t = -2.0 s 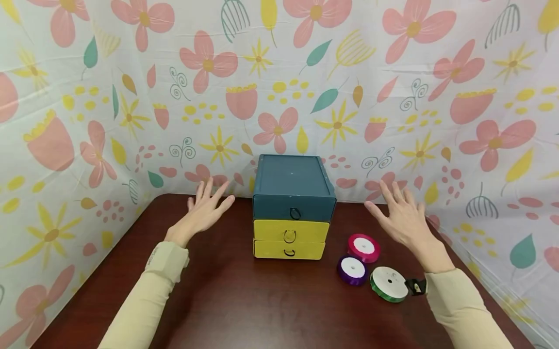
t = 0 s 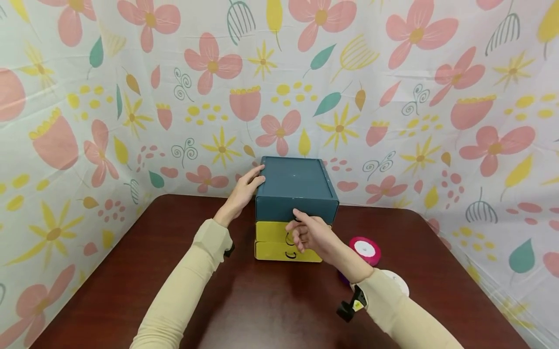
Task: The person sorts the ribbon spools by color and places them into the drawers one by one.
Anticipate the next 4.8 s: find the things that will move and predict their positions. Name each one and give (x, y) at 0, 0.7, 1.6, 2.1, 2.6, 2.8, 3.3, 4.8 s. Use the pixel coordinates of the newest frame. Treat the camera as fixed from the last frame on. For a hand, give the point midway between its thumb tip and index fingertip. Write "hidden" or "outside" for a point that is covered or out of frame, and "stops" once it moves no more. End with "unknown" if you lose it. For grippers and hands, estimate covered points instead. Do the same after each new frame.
teal drawer: (297, 210) (297, 212) (298, 221) (299, 229) (300, 239) (301, 242) (302, 250) (302, 250)
right hand: (299, 221) (301, 221) (303, 234) (303, 244) (305, 256) (306, 259) (308, 269) (364, 231)

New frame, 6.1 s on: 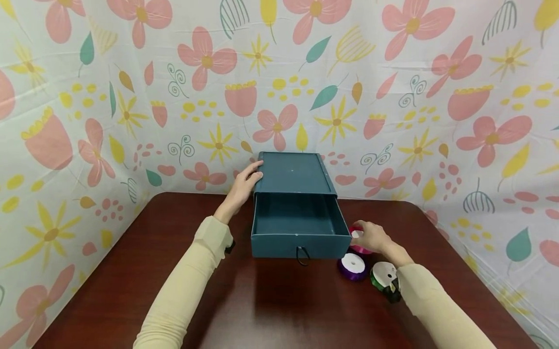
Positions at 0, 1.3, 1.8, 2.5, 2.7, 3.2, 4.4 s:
pink ribbon spool: (361, 239) (361, 206) (352, 197) (310, 207) (305, 210) (299, 214) (299, 217)
right hand: (359, 234) (362, 200) (351, 190) (309, 204) (303, 208) (300, 215) (310, 295)

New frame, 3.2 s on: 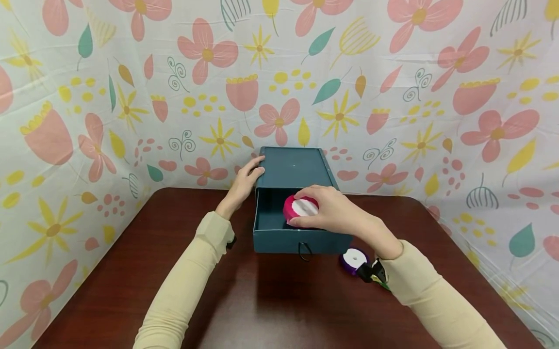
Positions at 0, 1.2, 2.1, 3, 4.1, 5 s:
teal drawer: (302, 241) (302, 241) (303, 241) (301, 233) (300, 217) (298, 205)
right hand: (302, 211) (313, 292) (307, 256) (304, 248) (303, 229) (302, 216)

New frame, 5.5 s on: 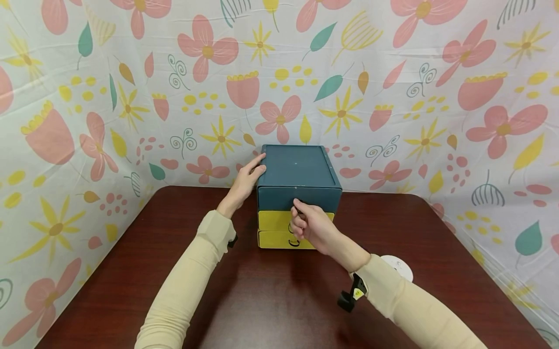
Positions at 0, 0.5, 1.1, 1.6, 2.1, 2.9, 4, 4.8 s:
yellow drawer: (286, 221) (286, 221) (295, 222) (295, 222) (297, 229) (299, 244) (300, 263) (300, 264)
right hand: (303, 208) (299, 231) (294, 228) (296, 229) (297, 239) (299, 257) (301, 277) (355, 247)

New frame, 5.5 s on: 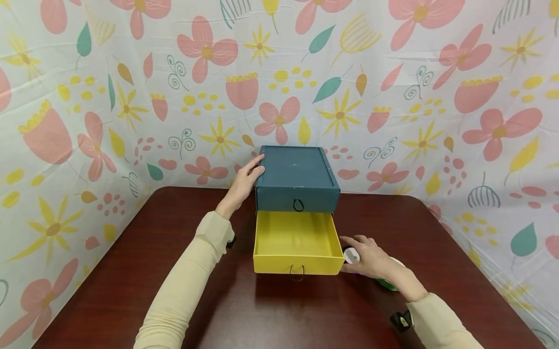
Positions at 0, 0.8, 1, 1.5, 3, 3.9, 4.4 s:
purple ribbon spool: (353, 257) (355, 252) (356, 245) (353, 230) (299, 234) stops
right hand: (349, 253) (354, 251) (355, 243) (353, 227) (300, 235) (303, 229) (308, 305)

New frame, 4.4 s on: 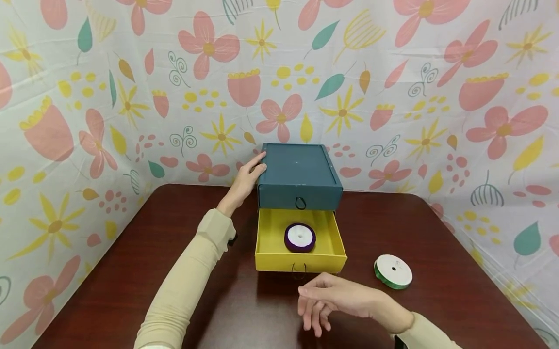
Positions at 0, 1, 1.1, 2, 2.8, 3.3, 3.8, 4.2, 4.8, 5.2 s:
yellow drawer: (300, 263) (300, 257) (300, 254) (299, 236) (297, 222) stops
yellow drawer: hidden hidden hidden hidden (288, 240) (288, 240) (288, 240) (294, 240) (295, 245) (295, 253)
right hand: (311, 304) (300, 268) (300, 266) (299, 247) (299, 232) (299, 242) (302, 247) (293, 243) (294, 250) (296, 259)

